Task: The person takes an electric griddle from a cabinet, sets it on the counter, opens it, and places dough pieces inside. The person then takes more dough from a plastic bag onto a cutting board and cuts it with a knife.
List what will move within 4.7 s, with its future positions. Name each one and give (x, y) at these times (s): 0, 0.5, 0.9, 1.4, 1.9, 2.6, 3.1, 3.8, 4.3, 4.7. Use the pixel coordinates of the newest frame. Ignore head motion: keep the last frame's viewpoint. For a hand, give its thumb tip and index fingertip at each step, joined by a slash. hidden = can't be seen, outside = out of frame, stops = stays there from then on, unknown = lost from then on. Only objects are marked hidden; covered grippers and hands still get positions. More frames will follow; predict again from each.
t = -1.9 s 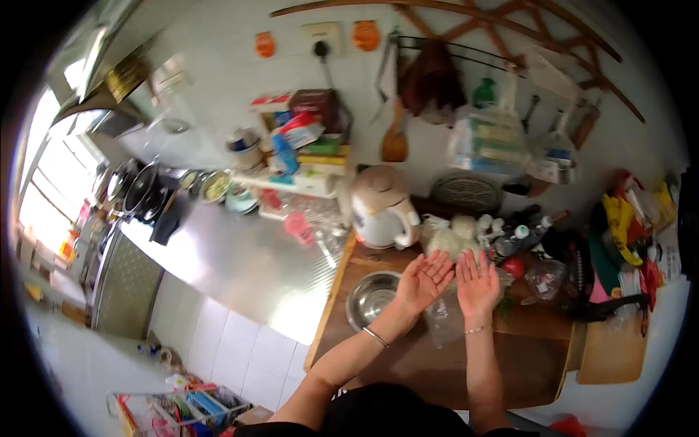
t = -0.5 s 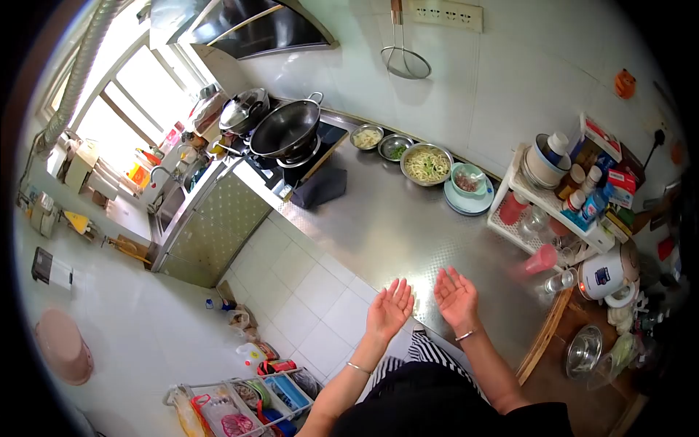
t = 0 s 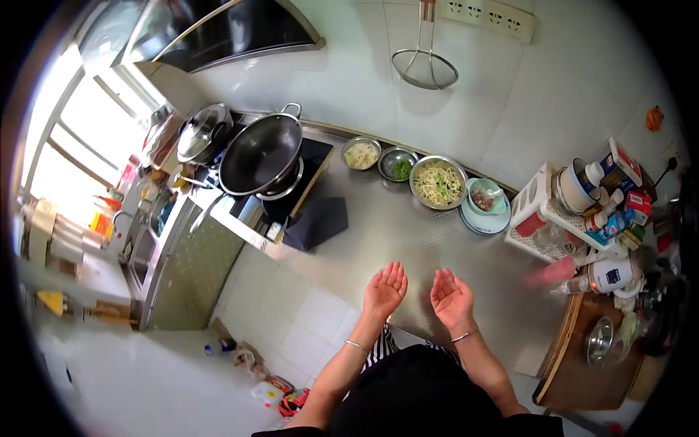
small steel bowl of pale sliced food: (362, 154) (362, 154) (362, 154) (359, 152) (345, 147) stops
small steel bowl of chopped greens: (399, 165) (399, 165) (399, 165) (399, 165) (397, 165) (378, 160) stops
large steel bowl of noodles: (438, 182) (438, 182) (438, 182) (438, 182) (438, 182) (437, 182) (408, 210) (371, 210) (344, 190) (344, 185)
dark grey cloth: (318, 223) (318, 223) (318, 223) (318, 223) (318, 223) (318, 223) (318, 223) (311, 223) (312, 240) (314, 240)
left hand: (381, 270)/(391, 263) (360, 206)/(368, 203) (363, 174)/(368, 176) (362, 166)/(368, 166) (377, 170)/(379, 173) (372, 173)/(375, 174) (379, 194)/(388, 197) (333, 213)/(324, 202) (317, 242)/(310, 230) (347, 247)/(350, 240)
right hand: (455, 277)/(445, 272) (402, 216)/(394, 210) (393, 191)/(387, 187) (380, 161)/(375, 164) (402, 186)/(401, 189) (426, 197)/(424, 196) (407, 234)/(404, 234) (375, 232)/(373, 233) (348, 208)/(347, 209) (388, 231)/(378, 229)

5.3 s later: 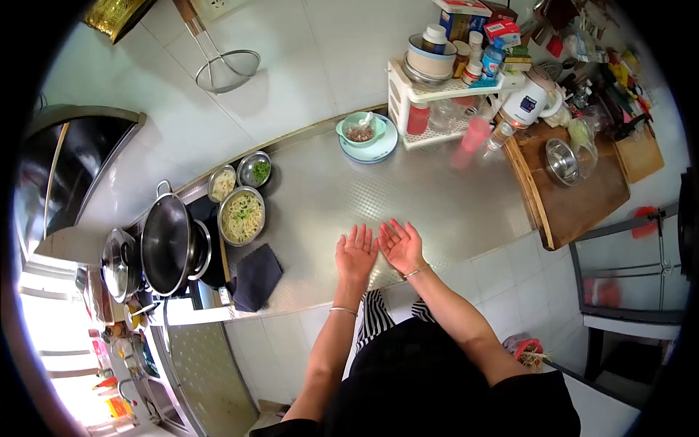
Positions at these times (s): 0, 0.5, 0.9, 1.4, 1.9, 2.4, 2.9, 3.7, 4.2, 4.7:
metal cabinet door: hidden hidden hidden (443, 265) (458, 282) (490, 287) stops
left hand: (343, 236)/(356, 227) (416, 274)/(428, 264) (409, 282)/(415, 275) (407, 279)/(409, 272) (428, 317)/(439, 316) (500, 328)/(494, 329) (504, 321)/(511, 321) (424, 269)/(427, 263) (422, 253)/(428, 248) (424, 251)/(429, 248)
right hand: (408, 222)/(391, 221) (470, 257)/(456, 257) (460, 268)/(445, 270) (452, 261)/(433, 259) (472, 292)/(456, 297) (518, 303)/(508, 310) (498, 309)/(497, 303) (462, 264)/(457, 260) (453, 252)/(451, 248) (444, 255)/(447, 250)

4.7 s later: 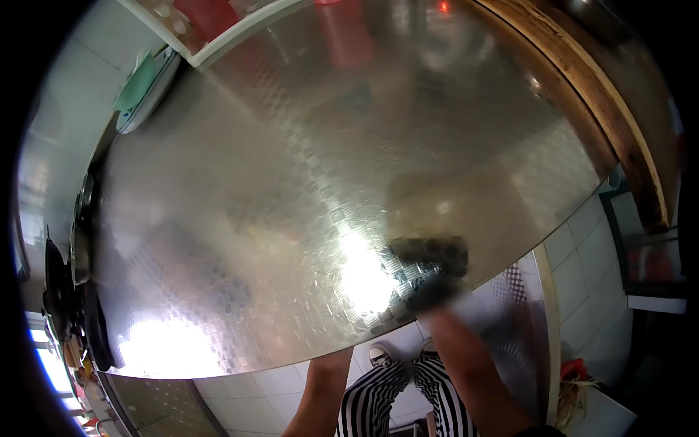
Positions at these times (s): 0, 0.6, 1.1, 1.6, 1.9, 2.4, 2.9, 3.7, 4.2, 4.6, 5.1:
black round electric griddle: hidden (403, 328) (400, 395) outside outside outside (136, 367) (105, 271) (113, 260) (101, 258) (101, 256)
black power cord: hidden (458, 307) outside hidden hidden hidden hidden (70, 333) (83, 319) (69, 321) hidden
left hand: (349, 266)/(362, 257) (363, 335)/(382, 326) outside outside outside outside outside (104, 338)/(115, 334) (103, 328)/(114, 329) (97, 335)/(101, 338) unknown
right hand: (401, 265)/(406, 253) (434, 356)/(437, 336) outside unknown

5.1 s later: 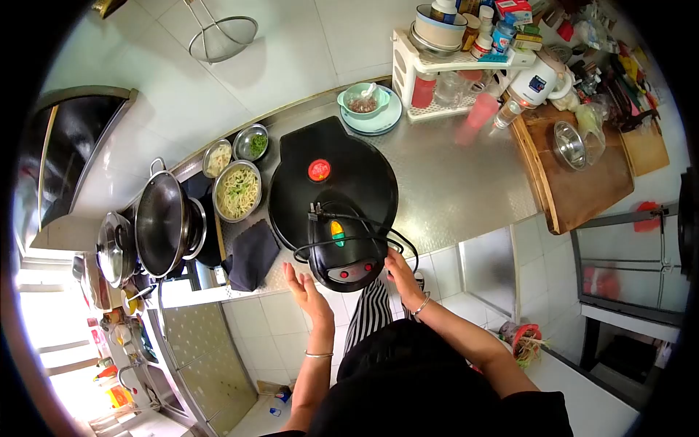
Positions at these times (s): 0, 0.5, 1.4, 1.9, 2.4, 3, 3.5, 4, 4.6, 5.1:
metal cabinet door: (488, 273) (488, 273) (488, 273) (488, 273) (488, 273) (489, 268) (456, 257) hidden hidden hidden
black power cord: (363, 236) (363, 236) (357, 170) stops
left hand: (304, 277)/(289, 265) (384, 268)/(386, 254) (299, 218)/(309, 204) (367, 221)/(383, 209) (497, 266)/(505, 263) (477, 300)/(483, 294) (423, 304)/(428, 297) (390, 301)/(397, 296) (405, 264)/(413, 255) (273, 248)/(267, 241)
right hand: (387, 258)/(386, 248) (405, 257)/(415, 236) (366, 168)/(359, 155) (434, 203)/(426, 193) (538, 269)/(527, 262) (505, 288)/(503, 291) (444, 272)/(444, 282) (420, 265)/(417, 263) (444, 249)/(436, 246) (402, 215)/(398, 210)

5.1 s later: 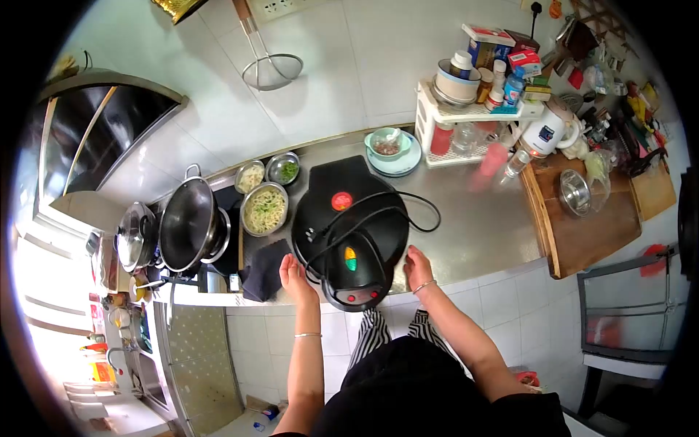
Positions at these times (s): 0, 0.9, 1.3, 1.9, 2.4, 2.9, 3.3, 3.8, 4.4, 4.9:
black power cord: (369, 211) (371, 216) (380, 213) (380, 212) (380, 212) (380, 212) (376, 211) (381, 216) (276, 190) (295, 187)
left hand: (291, 262)/(287, 255) (295, 239)/(302, 238) (297, 242)/(295, 240) (333, 252)/(345, 246) (334, 253)/(344, 246) (351, 240)/(357, 234) (347, 237)/(343, 223) (360, 231)/(357, 221) (280, 217)/(279, 217) (293, 215)/(294, 216)
right hand: (410, 250)/(408, 245) (406, 226)/(400, 230) (413, 231)/(412, 232) (399, 229)/(377, 227) (396, 228)/(377, 229) (398, 230)/(378, 231) (394, 229)/(378, 230) (393, 230)/(382, 230) (391, 237)/(383, 233) (392, 236)/(384, 232)

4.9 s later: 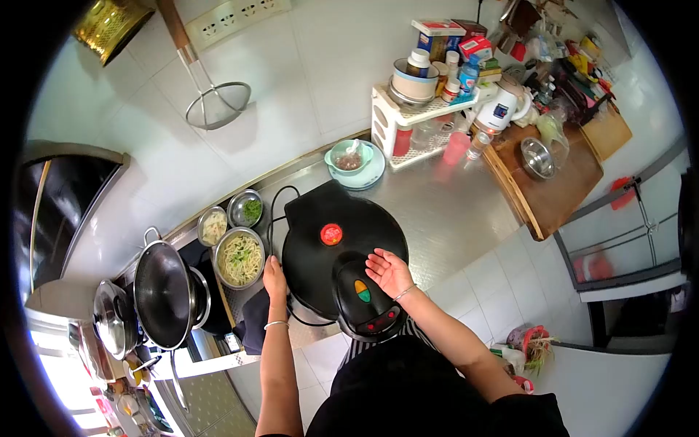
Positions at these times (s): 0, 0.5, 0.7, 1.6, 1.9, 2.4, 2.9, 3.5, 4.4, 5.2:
black power cord: (271, 229) (305, 206) stops
left hand: (273, 258)/(273, 257) (279, 257)/(295, 257) (285, 257)/(300, 254) (280, 255)/(281, 249) (317, 261)/(323, 250) (329, 260)/(342, 251) (333, 266)/(341, 257) (322, 271)/(340, 255) (443, 258)/(449, 248) (524, 203)/(526, 202)
right hand: (387, 254)/(378, 251) (418, 241)/(415, 238) (411, 239)/(410, 236) (411, 240)/(399, 233) (408, 242)/(388, 239) (409, 239)/(389, 238) (402, 237)/(386, 237) (409, 239)/(389, 235) (488, 237)/(478, 236) (548, 203)/(550, 215)

